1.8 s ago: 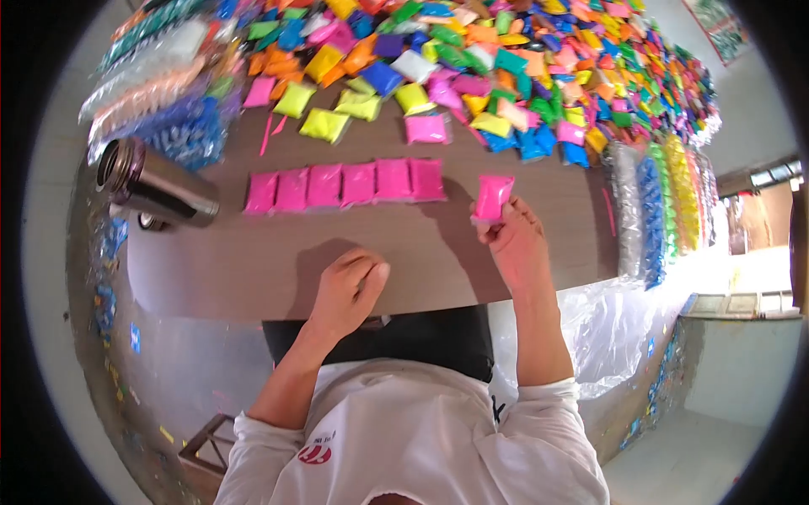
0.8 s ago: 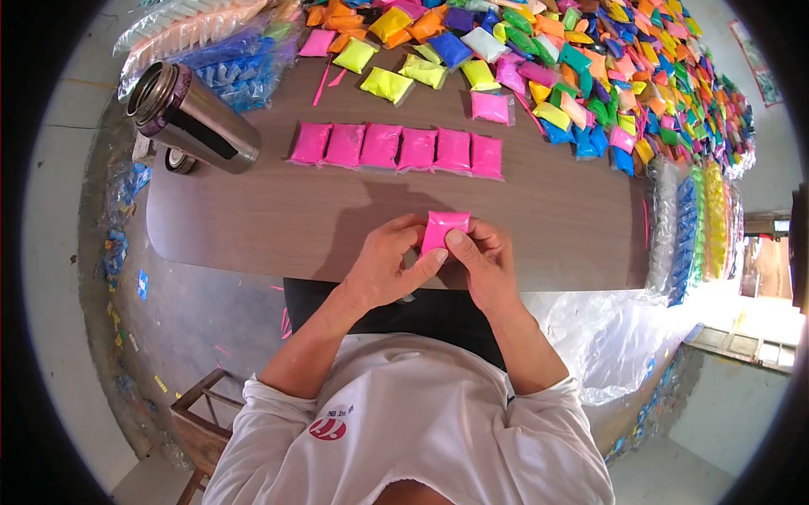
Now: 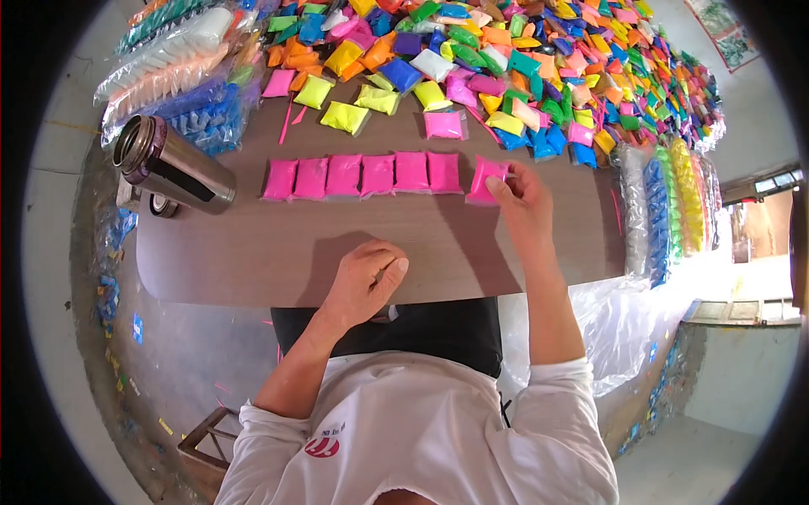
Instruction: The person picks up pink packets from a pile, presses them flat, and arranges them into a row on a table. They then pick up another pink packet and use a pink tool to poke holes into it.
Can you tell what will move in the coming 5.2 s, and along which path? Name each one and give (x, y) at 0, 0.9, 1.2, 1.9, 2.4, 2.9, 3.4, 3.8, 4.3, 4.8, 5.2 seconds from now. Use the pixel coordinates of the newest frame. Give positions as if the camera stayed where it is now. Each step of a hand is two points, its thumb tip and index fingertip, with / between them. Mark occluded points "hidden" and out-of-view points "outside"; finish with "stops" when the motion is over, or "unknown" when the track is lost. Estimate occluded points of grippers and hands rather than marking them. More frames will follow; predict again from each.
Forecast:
pink packet: (487, 85) (487, 85) (498, 79) (404, 257) (405, 256) (526, 187) (507, 180) (503, 183) (490, 179) (475, 175) (501, 182)
left hand: (405, 262)/(395, 271) (404, 265)/(398, 265) (401, 261)/(395, 265) (404, 264)/(399, 258) (412, 270)/(407, 255) (408, 264)/(399, 268) stops
right hand: (490, 180)/(492, 171) (487, 97)/(496, 75) (496, 88)/(506, 78) (407, 251)/(398, 251) (414, 248)/(398, 248) (536, 178)/(532, 174) (511, 171)/(515, 167) (511, 173)/(522, 165) (475, 177)/(480, 155) (484, 169)/(489, 149) (589, 152)/(560, 143)

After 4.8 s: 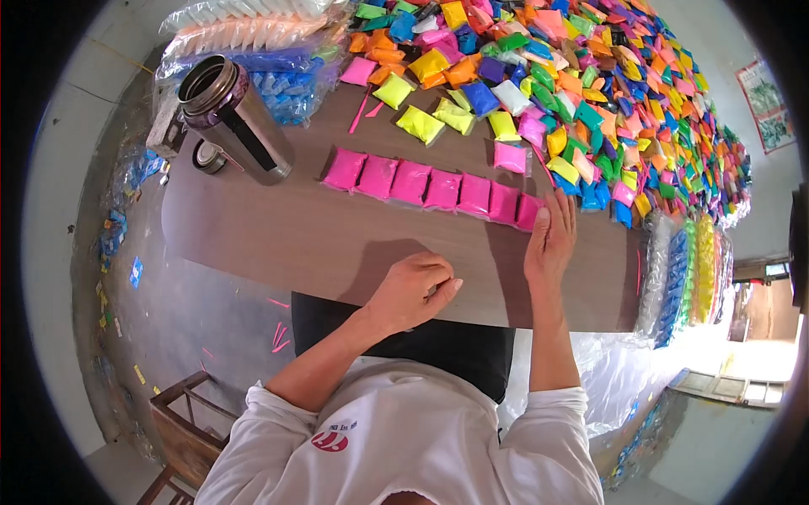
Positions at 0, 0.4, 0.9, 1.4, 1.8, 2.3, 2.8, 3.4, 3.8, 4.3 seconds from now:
pink packet: (528, 212) (550, 222) stops
pink packet: hidden (438, 39) (438, 39) (438, 39) (438, 43) (463, 87) (460, 262) (485, 274) (581, 237) hidden
right hand: (543, 211)/(550, 192) (635, 216)/(612, 202) (605, 143)/(580, 140) (491, 64)/(489, 62) (438, 56)/(452, 53) (458, 103)/(464, 98) (473, 272)/(468, 253) (495, 272)/(490, 264) (587, 231)/(580, 235) (546, 224)/(562, 205)

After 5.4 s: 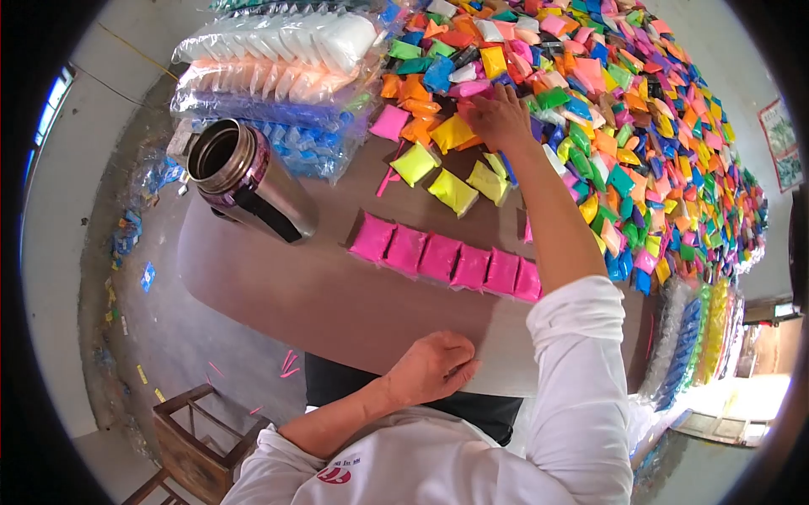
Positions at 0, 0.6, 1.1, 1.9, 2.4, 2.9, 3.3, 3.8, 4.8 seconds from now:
pink packet: (468, 109) (544, 229) (481, 345) (578, 332) (598, 310) stops
left hand: (475, 365)/(465, 364) (478, 365)/(468, 364) (482, 369)/(475, 357) (479, 366)/(468, 364) (478, 364)/(468, 363) (478, 363)/(471, 362) (478, 361)/(470, 362) (477, 364)/(471, 361) (450, 332)/(441, 332)
right hand: (469, 109)/(475, 95) (549, 224)/(559, 201) (488, 353)/(484, 330) (587, 334)/(581, 327) (604, 310)/(609, 302) (599, 308)/(603, 307) (614, 317)/(613, 315) (574, 321)/(574, 319) (624, 184)/(619, 174)

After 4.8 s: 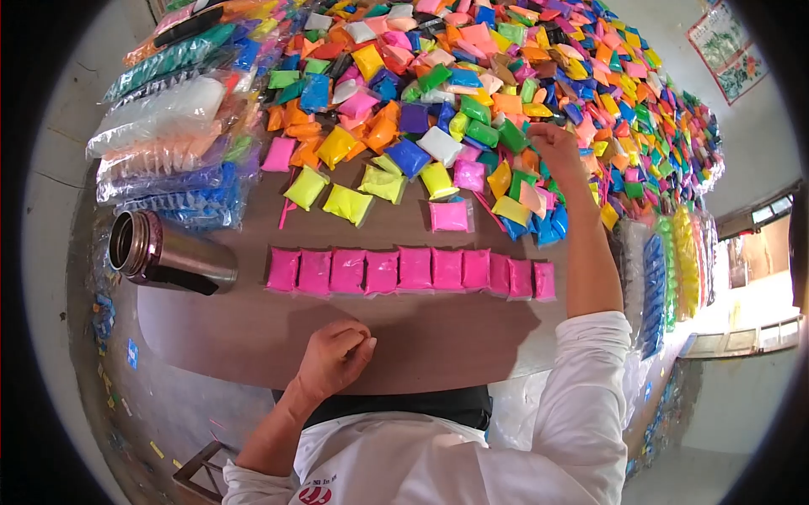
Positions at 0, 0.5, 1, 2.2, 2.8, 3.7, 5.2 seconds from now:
pink packet: hidden hidden hidden hidden (362, 72) (412, 347) (558, 279)
left hand: (372, 341)/(365, 342) (372, 338)/(365, 342) (373, 338)/(367, 339) (378, 337)/(367, 347) (377, 336)/(367, 344) (421, 359)/(412, 349) (416, 353)/(407, 360)
right hand: (534, 141)/(527, 131) (526, 132)/(521, 118) (489, 109)/(490, 107) (335, 92)/(340, 71) (367, 73)/(371, 67) (424, 346)/(416, 347) (566, 274)/(574, 266)

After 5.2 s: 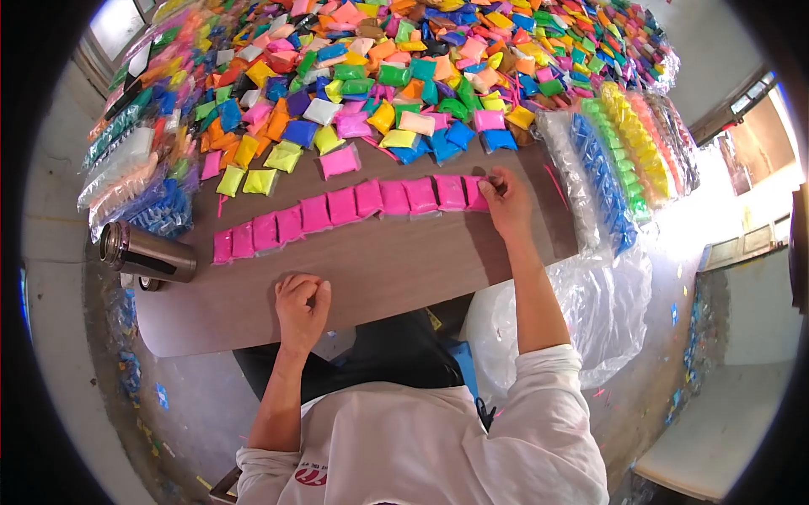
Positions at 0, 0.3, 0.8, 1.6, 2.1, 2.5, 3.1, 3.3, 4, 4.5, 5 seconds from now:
pink packet: hidden hidden hidden hidden (491, 54) (422, 153) (324, 278) (327, 275) (329, 280) stops
thin pink plastic tool: (557, 187) (557, 187) (557, 187) (557, 187) (557, 187) (557, 187) (557, 187) (557, 187) (557, 187) (522, 211) (449, 284)
right hand: (480, 183)/(491, 174) (485, 188)/(493, 180) (514, 88)/(511, 87) (509, 88)/(511, 87) (502, 50)/(496, 56) (438, 133)/(422, 138) (333, 252)/(324, 259) (336, 274)/(332, 261) (543, 192)/(549, 187) (521, 222)/(524, 209) (446, 286)/(434, 271)

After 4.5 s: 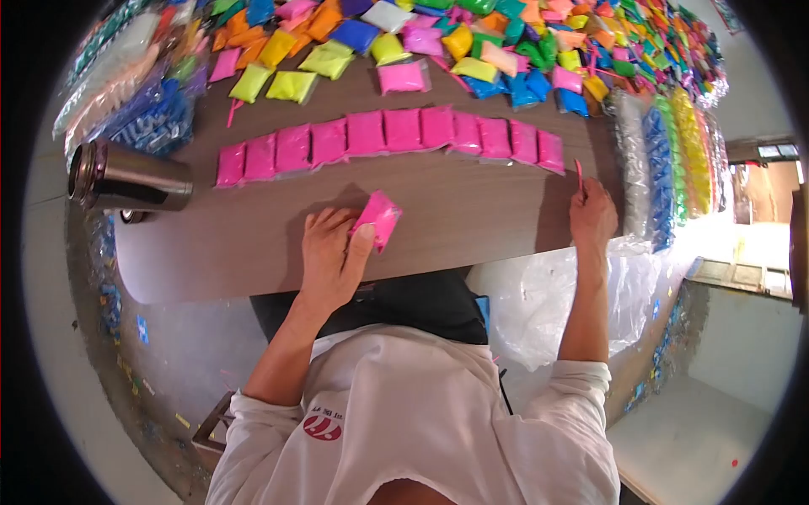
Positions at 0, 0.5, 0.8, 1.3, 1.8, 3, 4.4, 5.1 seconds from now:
pink packet: (377, 220) (376, 223) (408, 269) (423, 263) stops
thin pink plastic tool: (580, 181) (518, 245) (486, 277) (449, 316) (469, 300) (467, 302) (468, 279) (458, 310)
left hand: (371, 229)/(365, 229) (367, 226)/(363, 236) (401, 277)/(393, 276) (417, 271)/(410, 283) (420, 269)/(412, 279) (423, 268)/(411, 282) stops
right hand: (580, 192)/(585, 180) (517, 249)/(509, 230) (489, 274)/(464, 274) (433, 302)/(435, 296) (460, 291)/(462, 281) (459, 299)/(461, 281) (446, 267)/(453, 267) (440, 303)/(443, 291)

